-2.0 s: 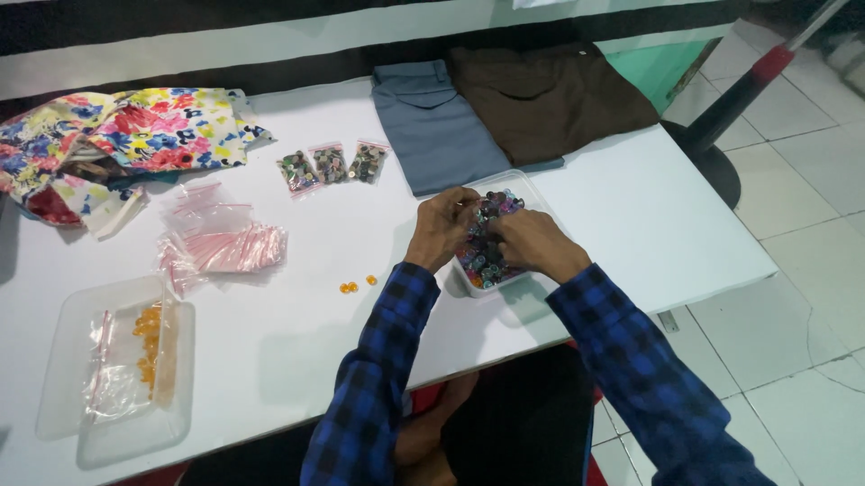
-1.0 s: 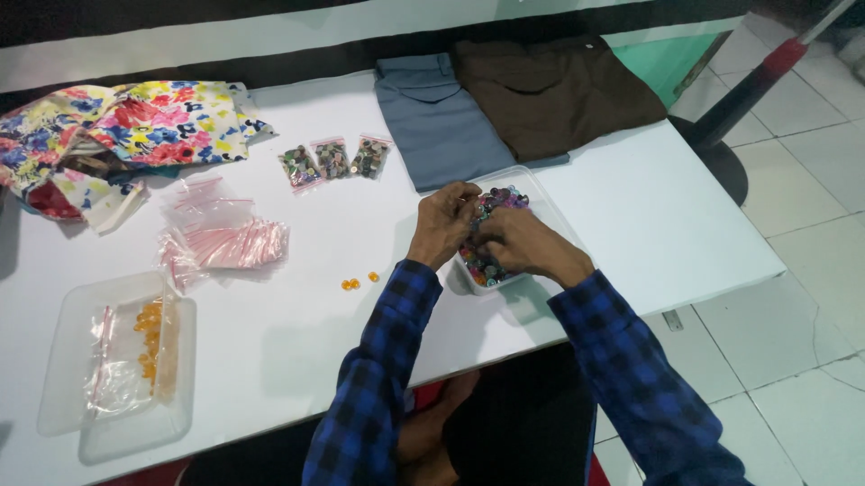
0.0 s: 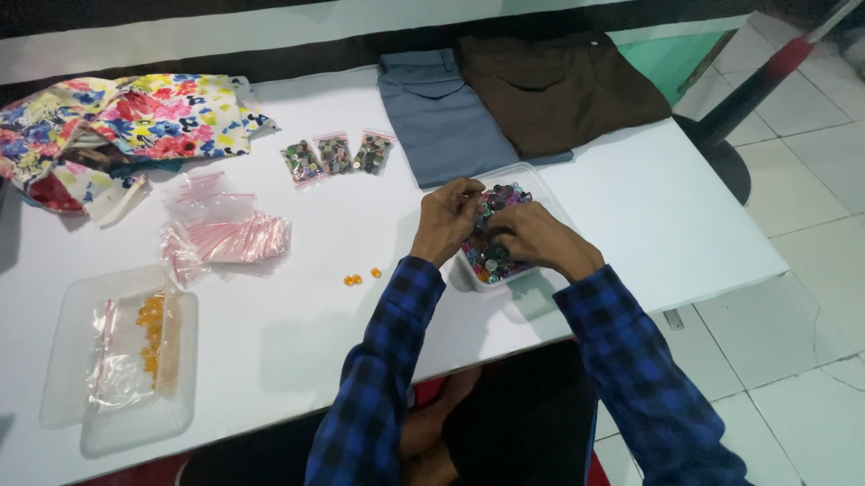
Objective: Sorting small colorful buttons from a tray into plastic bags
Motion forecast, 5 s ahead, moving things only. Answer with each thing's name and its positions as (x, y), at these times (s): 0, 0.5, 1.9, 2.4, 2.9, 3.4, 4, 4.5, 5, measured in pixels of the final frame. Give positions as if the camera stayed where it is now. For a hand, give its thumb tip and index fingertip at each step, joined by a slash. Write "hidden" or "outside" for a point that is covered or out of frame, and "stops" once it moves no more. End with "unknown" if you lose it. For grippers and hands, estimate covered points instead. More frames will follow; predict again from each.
bunch of orange buttons: (359, 278) (359, 278) (359, 278) (361, 283) (365, 285) (369, 287) (375, 288) stops
left hand: (478, 200)/(485, 188) (479, 201)/(483, 189) (362, 297)/(358, 289) (365, 298)/(363, 291) (366, 298)/(362, 288) (362, 305)/(346, 281) (372, 299)/(366, 275) (377, 301)/(357, 275) (482, 251)/(486, 243)
right hand: (497, 236)/(483, 230) (493, 236)/(484, 231) (371, 289)/(372, 285) (372, 293)/(371, 284) (373, 296)/(371, 276) (378, 298)/(379, 266) (376, 300)/(372, 269) (377, 310)/(385, 267) (521, 224)/(521, 220)

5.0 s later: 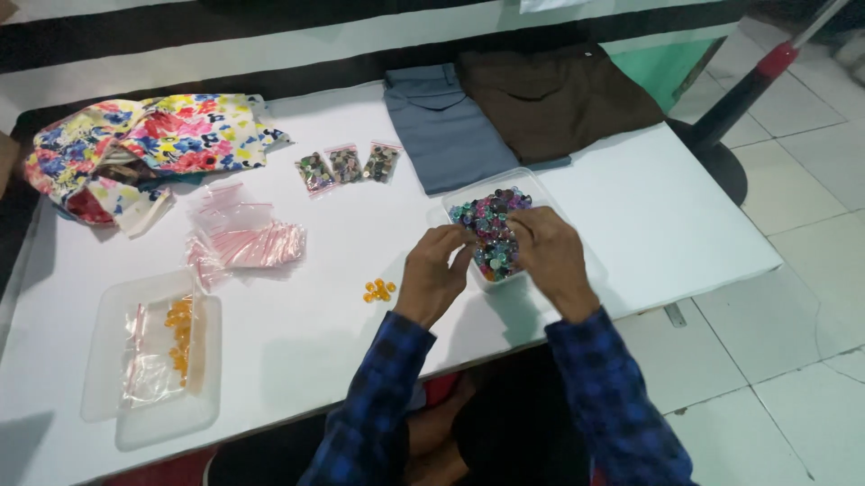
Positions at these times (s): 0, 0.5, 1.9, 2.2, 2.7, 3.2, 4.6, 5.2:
small clear zip bag: hidden hidden hidden hidden hidden (252, 241) (342, 261) (324, 286)
bunch of orange buttons: (378, 290) (378, 290) (369, 292) (364, 295) hidden hidden (337, 304) (337, 304)
left hand: (474, 247)/(477, 239) (500, 228)/(510, 209) (367, 315)/(362, 297) (362, 315)/(358, 299) (262, 274)/(253, 254) (245, 254)/(225, 211) (320, 268)/(322, 273) (329, 270)/(325, 280)
right hand: (510, 221)/(510, 217) (526, 213)/(518, 209) (372, 307)/(373, 287) (365, 310)/(369, 288) (286, 256)/(288, 244) (249, 230)/(249, 228) (354, 246)/(362, 225) (332, 285)/(323, 281)

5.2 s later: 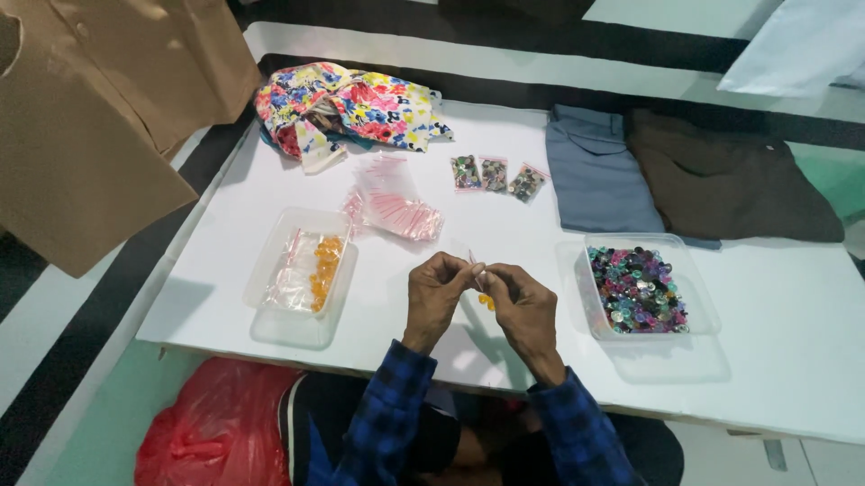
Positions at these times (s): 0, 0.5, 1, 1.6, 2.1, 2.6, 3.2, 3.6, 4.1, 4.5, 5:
left hand: (486, 263)/(476, 269) (493, 267)/(482, 269) (471, 272)/(474, 265) (463, 265)/(466, 258) (482, 281)/(487, 267) (465, 266)/(468, 265) (454, 270)/(457, 267) (458, 270)/(459, 270) (470, 277)/(471, 275) stops
right hand: (486, 276)/(480, 270) (498, 274)/(501, 263) (496, 275)/(503, 263) (494, 283)/(482, 271) (507, 273)/(499, 264) (500, 270)/(492, 247) (506, 294)/(499, 286) (502, 267)/(500, 253) (486, 265)/(481, 249) (504, 300)/(497, 281) (504, 289)/(500, 280)

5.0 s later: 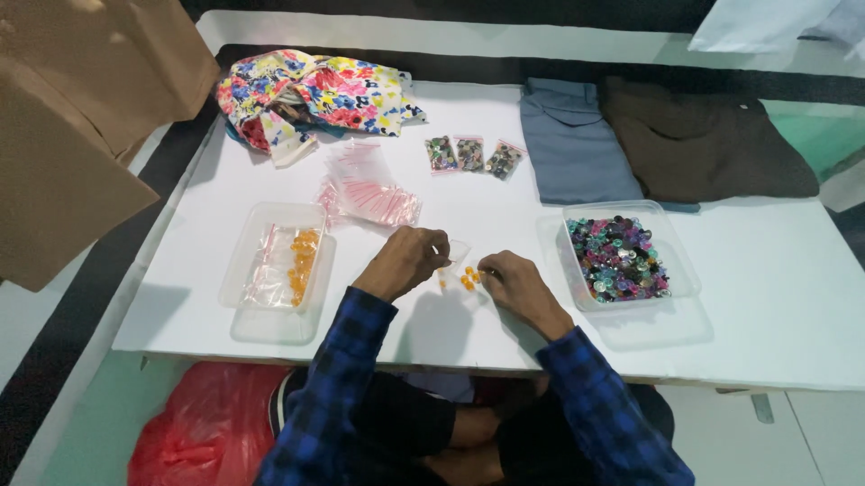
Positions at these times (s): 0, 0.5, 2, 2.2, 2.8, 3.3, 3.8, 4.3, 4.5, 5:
small clear zip bag: (450, 265) (452, 270) (441, 264) (446, 269) (438, 261) (439, 260) (443, 266) (446, 259) (453, 264) (451, 282)
bunch of orange buttons: (470, 278) (468, 279) (435, 278) (441, 281) (431, 274) (433, 275) (441, 278) (441, 276) (451, 278) (454, 297)
left hand: (442, 262)/(445, 260) (448, 263)/(451, 260) (434, 263)/(437, 261) (443, 264)/(445, 260) (434, 259)/(436, 256) (434, 261)/(437, 257) (441, 262)/(444, 256) (442, 261)/(442, 254) (452, 264)/(451, 254) (459, 273)/(437, 267)
right hand: (484, 274)/(479, 266) (469, 251)/(459, 240) (484, 258)/(479, 251) (463, 249)/(455, 237) (474, 265)/(470, 251) (470, 266)/(468, 256) (450, 246)/(445, 235) (444, 270)/(457, 224) (463, 267)/(472, 229) (463, 264)/(457, 254)

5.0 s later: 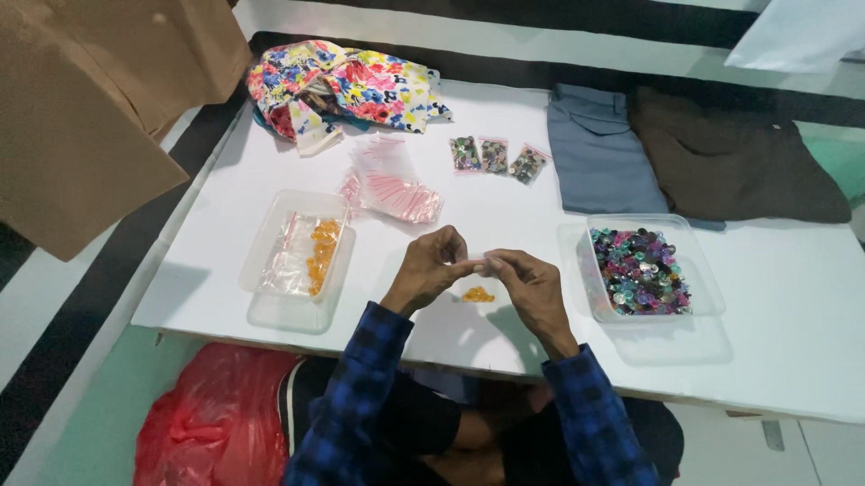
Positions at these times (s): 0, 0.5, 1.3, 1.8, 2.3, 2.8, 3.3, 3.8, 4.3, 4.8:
small clear zip bag: (476, 279) (474, 282) (317, 225) (299, 237) (302, 240) (306, 241) stops
bunch of orange buttons: (477, 294) (476, 292) (336, 238) (312, 240) (317, 235) (319, 235) (320, 236) stops
left hand: (483, 271)/(462, 263) (474, 268)/(474, 262) (299, 219)/(279, 207) (294, 235)/(281, 210) (306, 248)/(290, 244) (299, 247)/(293, 242) (298, 240)/(292, 237) (298, 220)/(294, 221) (575, 260)/(580, 250) (606, 257)/(612, 249)
right hand: (489, 262)/(483, 252) (480, 266)/(475, 263) (329, 224)/(337, 203) (311, 246)/(313, 233) (314, 262)/(317, 253) (316, 261)/(317, 253) (312, 264)/(318, 249) (365, 237)/(366, 228) (631, 234)/(625, 230) (648, 263)/(657, 259)

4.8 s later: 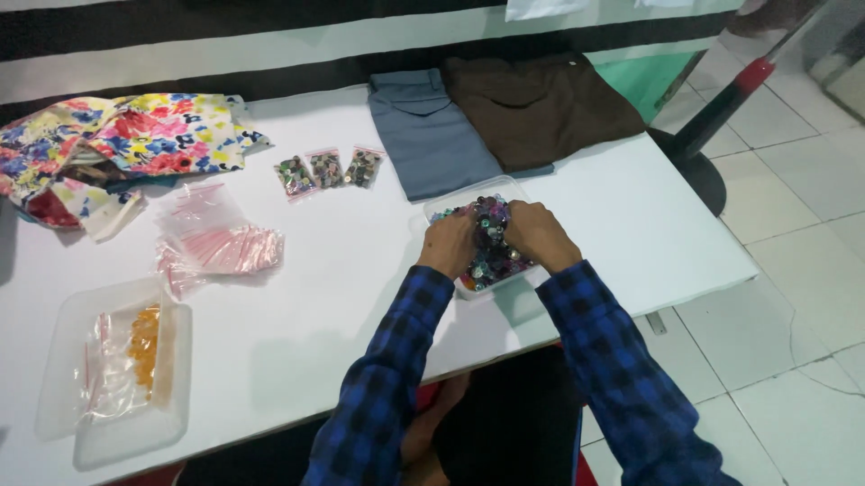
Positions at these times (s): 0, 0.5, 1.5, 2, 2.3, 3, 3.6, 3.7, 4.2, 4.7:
left hand: (468, 232)/(472, 222) (474, 235)/(473, 219) (480, 229)/(480, 215) (473, 223)/(476, 215) (467, 227)/(478, 220) (454, 227)/(470, 204) (470, 257)/(466, 253) (466, 248)/(470, 247) (460, 225)/(467, 215) (464, 226)/(471, 221)
right hand: (504, 226)/(513, 217) (503, 234)/(499, 215) (485, 218)/(482, 208) (498, 219)/(488, 201) (509, 221)/(499, 217) (485, 245)/(482, 242) (503, 237)/(496, 229) (504, 239)/(498, 230) (503, 237)/(502, 233) (495, 239)/(493, 238)

